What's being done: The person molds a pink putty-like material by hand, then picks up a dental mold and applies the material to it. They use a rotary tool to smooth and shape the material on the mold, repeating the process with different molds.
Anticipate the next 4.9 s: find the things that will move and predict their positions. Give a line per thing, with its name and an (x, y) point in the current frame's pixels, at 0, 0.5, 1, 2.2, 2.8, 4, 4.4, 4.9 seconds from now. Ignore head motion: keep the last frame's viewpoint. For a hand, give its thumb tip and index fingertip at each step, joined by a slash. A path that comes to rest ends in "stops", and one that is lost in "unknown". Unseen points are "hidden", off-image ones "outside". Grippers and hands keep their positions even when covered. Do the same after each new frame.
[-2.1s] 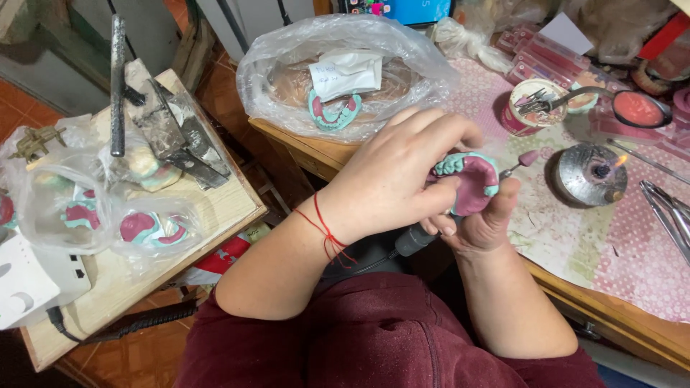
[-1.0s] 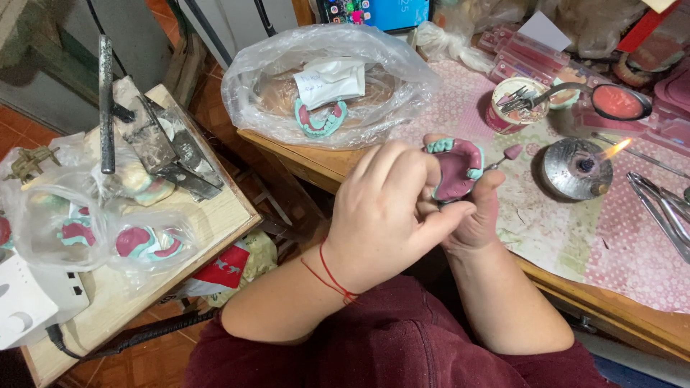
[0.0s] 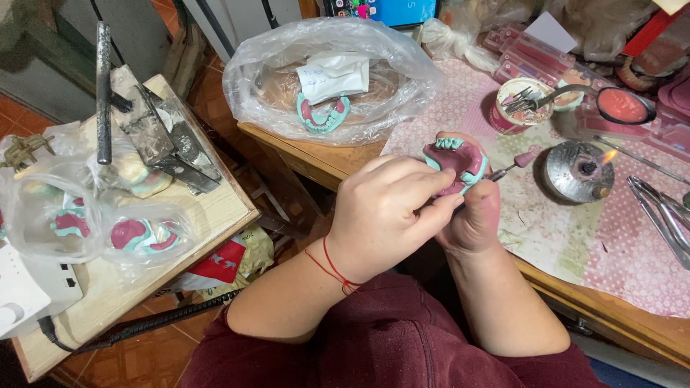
teal dental mold with pink putty: (456, 164) (452, 179) (453, 180) (449, 184) (451, 187) (457, 189) (456, 191) (450, 191)
rotary tool with pink grinding bit: (492, 177) (488, 181) (449, 209) (449, 211) (447, 212) (446, 222) (449, 219) (443, 216)
left hand: (458, 192)/(452, 181) (455, 203)/(475, 152) (458, 207)/(465, 167) (431, 183)/(469, 162) (450, 184)/(456, 169) (432, 191)/(435, 155) (427, 196)/(430, 155) (439, 185)/(456, 165)
right hand: (481, 192)/(447, 143) (483, 195)/(439, 147) (482, 195)/(431, 160) (492, 194)/(435, 188) (480, 199)/(430, 192) (510, 198)/(427, 170) (507, 199)/(437, 160) (491, 194)/(425, 204)

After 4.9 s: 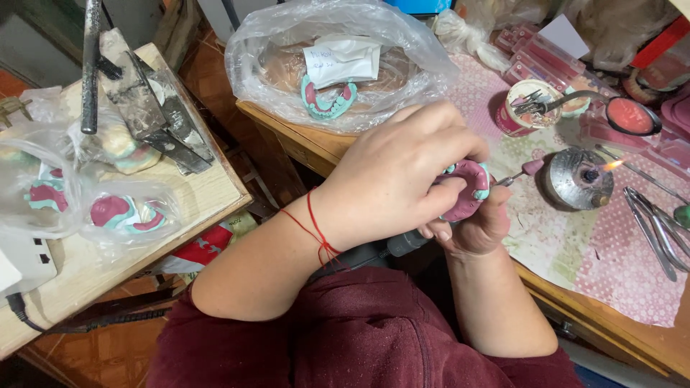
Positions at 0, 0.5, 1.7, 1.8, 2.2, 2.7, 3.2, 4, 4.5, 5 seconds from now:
teal dental mold with pink putty: (464, 189) (463, 190) (461, 183) (460, 183) (459, 186) (460, 189) (468, 159) (462, 163) (431, 189) (251, 227)
rotary tool with pink grinding bit: (453, 213) (454, 213) (453, 211) (453, 211) (451, 211) (453, 211) (504, 175) (492, 186) (447, 219) (339, 234)
left hand: (454, 182)/(474, 162) (457, 179)/(458, 169) (435, 185)/(445, 153) (434, 185)/(445, 150) (454, 176)/(478, 162) (453, 176)/(469, 162) (473, 199)/(456, 177) (459, 189)/(458, 179) (431, 185)/(434, 156) (250, 227)/(238, 202)
right hand: (505, 195)/(434, 200) (499, 194)/(466, 186) (507, 192)/(434, 184) (506, 192)/(433, 177) (500, 188)/(437, 183) (500, 189)/(436, 195) (492, 181)/(453, 142) (474, 192)/(458, 146) (456, 196)/(409, 196) (315, 223)/(297, 194)

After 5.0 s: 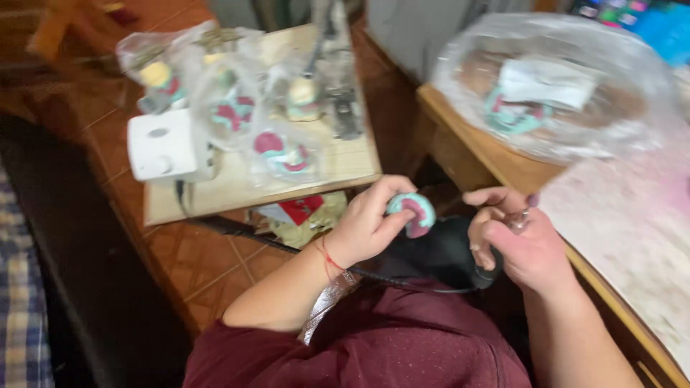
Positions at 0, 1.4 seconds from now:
teal dental mold with pink putty: (413, 212) (230, 195)
rotary tool with pink grinding bit: (500, 250) (320, 135)
yellowish dental cast in plastic bag: (304, 98) (284, 69)
left hand: (412, 212)/(410, 187) (230, 189)/(220, 180)
right hand: (477, 231)/(468, 199) (296, 114)/(295, 103)

